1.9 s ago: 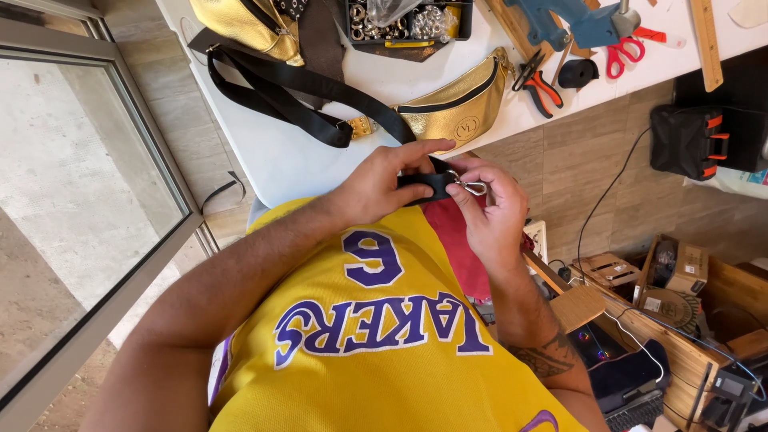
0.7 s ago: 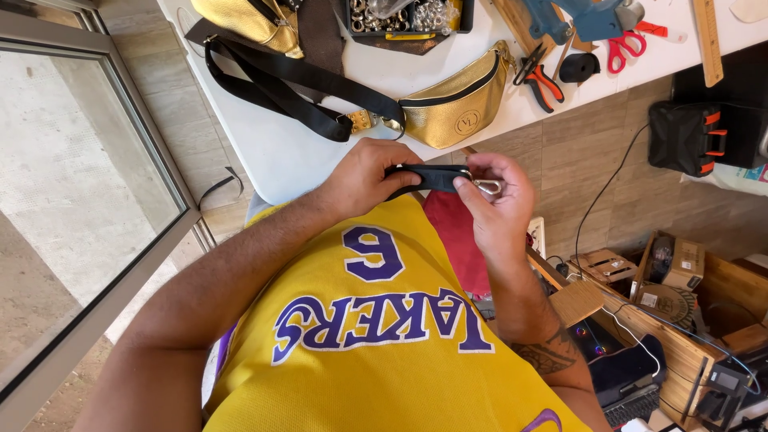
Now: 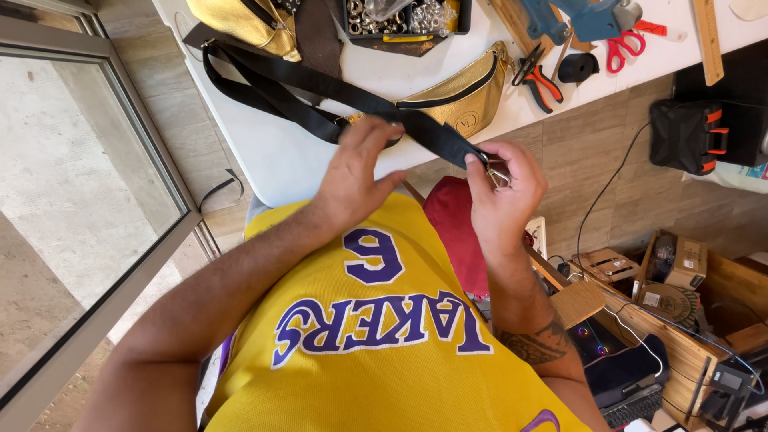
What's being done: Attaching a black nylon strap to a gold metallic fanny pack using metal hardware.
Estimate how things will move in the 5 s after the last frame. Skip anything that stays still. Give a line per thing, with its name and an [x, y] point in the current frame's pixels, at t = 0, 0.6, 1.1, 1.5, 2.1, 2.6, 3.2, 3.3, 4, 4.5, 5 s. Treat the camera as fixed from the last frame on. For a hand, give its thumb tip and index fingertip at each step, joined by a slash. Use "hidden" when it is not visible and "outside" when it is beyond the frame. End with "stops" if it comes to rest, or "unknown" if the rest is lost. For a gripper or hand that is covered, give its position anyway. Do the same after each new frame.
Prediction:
black nylon strap: [360, 102] [345, 94] [352, 93] [349, 93] [348, 95] [348, 96] [354, 98] [353, 96] [364, 98] [383, 90] [371, 97]
metal snap hook: [497, 175] [381, 146] [364, 160] [351, 169] [355, 175] [362, 176] [363, 176] [361, 175] [400, 179] [477, 140] [458, 156]
left hand: [406, 174]/[404, 133] [399, 156]/[404, 132] [380, 162]/[388, 144] [379, 171]/[383, 147] [385, 176]/[387, 146] [394, 178]/[396, 154] [392, 173]/[395, 157] [387, 171]/[390, 158] [408, 152]/[419, 153] [431, 157]/[434, 139] [430, 162]/[425, 152]
right hand: [468, 154]/[478, 145] [383, 184]/[398, 147] [421, 167]/[423, 148] [397, 169]/[409, 141] [401, 173]/[407, 152] [400, 167]/[409, 155] [402, 165]/[412, 158] [407, 167]/[414, 162] [402, 174]/[412, 153] [453, 142]/[455, 132] [440, 163]/[440, 148]

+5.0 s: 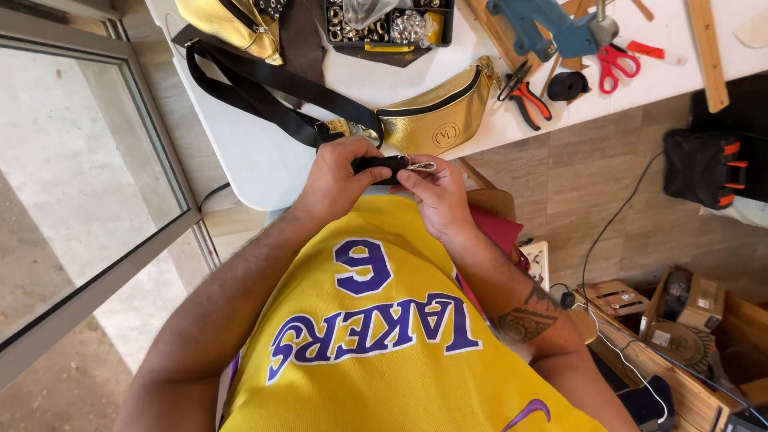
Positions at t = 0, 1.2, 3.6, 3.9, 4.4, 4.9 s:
black nylon strap: [330, 102] [363, 92] [417, 27] [406, 35] [424, 26] [428, 38]
metal snap hook: [420, 167] [490, 128] hidden hidden hidden hidden
left hand: [387, 170]/[382, 160] [469, 131]/[466, 123] [163, 47]/[170, 15] [143, 55]/[144, 44] [184, 57]/[171, 35] [211, 65]/[205, 11]
right hand: [401, 173]/[403, 158] [494, 129]/[493, 118] outside [757, 40]/[766, 14] outside outside

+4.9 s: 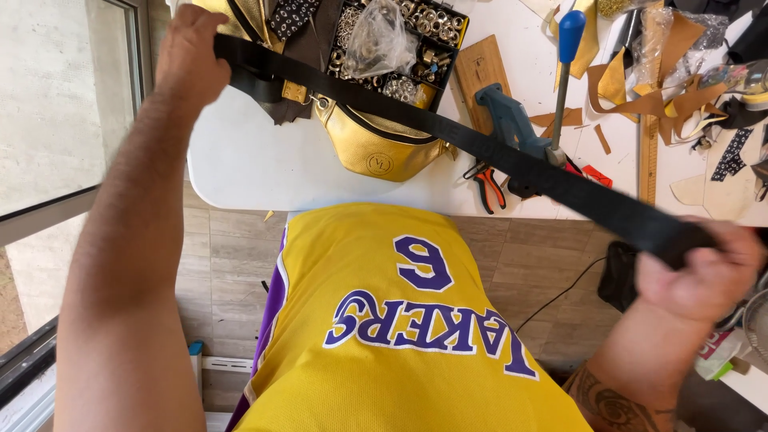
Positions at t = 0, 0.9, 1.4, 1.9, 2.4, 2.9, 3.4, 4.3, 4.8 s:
black nylon strap: [408, 116] [355, 94] [413, 163] [380, 169] [287, 148] [302, 158] [324, 137] [333, 190] [341, 168]
left hand: [211, 64]/[223, 17] [455, 241]/[452, 225] [277, 127]/[295, 114] [119, 116]/[144, 108] [180, 122]/[184, 102] [259, 106]/[270, 116] [340, 170]/[321, 102] [333, 180]/[346, 166] [298, 158]/[300, 146]
right hand: [665, 235]/[693, 254] [455, 241]/[462, 231] unknown

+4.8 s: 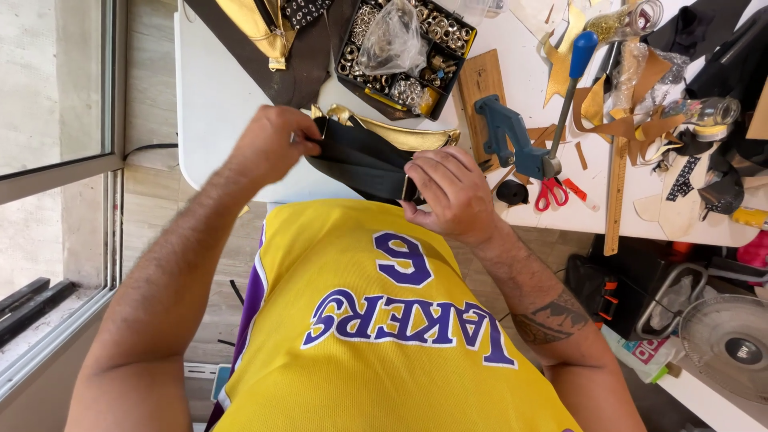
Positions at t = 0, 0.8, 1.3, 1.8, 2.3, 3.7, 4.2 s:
black nylon strap: [362, 162] [378, 141] [358, 122] [344, 145] [365, 162] [345, 144] [335, 148]
gold fanny pack with round logo: [396, 134] [399, 180] [359, 156] [367, 158] stops
left hand: [314, 149]/[317, 138] [371, 181]/[363, 112] [308, 148]/[306, 90] [305, 163]/[301, 72] [371, 176]/[374, 136] [300, 128]/[293, 122] [262, 136]/[254, 106]
right hand: [404, 191]/[406, 168] [400, 155]/[405, 111] [433, 134]/[433, 99] [381, 180]/[386, 140] [377, 175]/[383, 137] [386, 166]/[387, 130] [391, 173]/[391, 138]

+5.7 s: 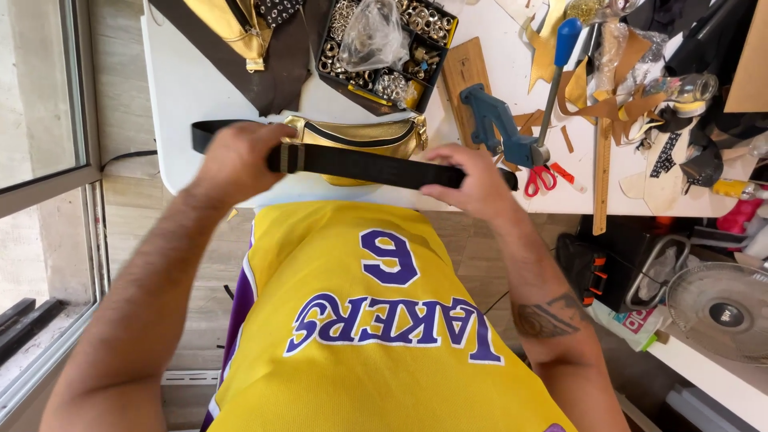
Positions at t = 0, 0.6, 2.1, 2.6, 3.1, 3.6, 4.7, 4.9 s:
black nylon strap: [354, 164] [372, 148] [329, 112] [332, 105] [334, 110] [336, 121] [337, 126] [328, 118]
metal snap hook: hidden hidden [415, 179] [434, 174] [435, 177] [457, 168] [460, 171] [458, 179]
left hand: [284, 169]/[295, 135] [227, 96]/[218, 85] [453, 221]/[460, 214] [396, 192]/[404, 176] [419, 140]/[418, 140] [418, 177]/[417, 115] [432, 175]/[436, 173] [433, 180]/[441, 178]
right hand: [417, 190]/[423, 157] [525, 202]/[527, 188] [429, 157]/[410, 161] [435, 154]/[426, 137] [441, 161]/[439, 147] [468, 152]/[470, 142] [468, 159]/[470, 149] [447, 188]/[452, 167]

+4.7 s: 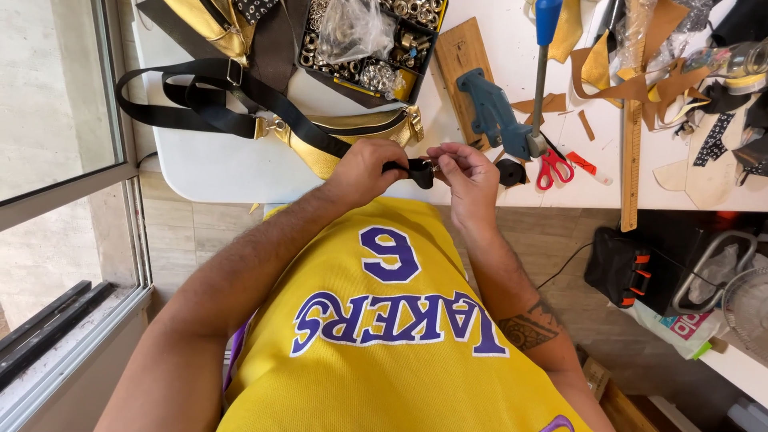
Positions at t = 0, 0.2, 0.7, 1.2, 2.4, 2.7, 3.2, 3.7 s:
black nylon strap: [300, 125] [291, 117] [293, 117] [292, 118] [344, 102] [346, 102] [345, 101] [351, 104]
metal snap hook: [433, 168] [432, 176] [444, 194] [462, 175] hidden hidden hidden [400, 199]
left hand: [406, 172]/[408, 170] [406, 178]/[413, 175] [405, 193]/[407, 187] [395, 166]/[390, 143] [405, 161]/[417, 159] [401, 158]/[411, 157] [397, 150]/[414, 147] [400, 159]/[416, 162]
right hand: [441, 155]/[443, 144] [419, 186]/[426, 163] [422, 201]/[431, 192] [435, 165]/[453, 168] [410, 173]/[418, 172] [412, 176]/[398, 174] [414, 174]/[405, 172] [420, 172]/[416, 167]

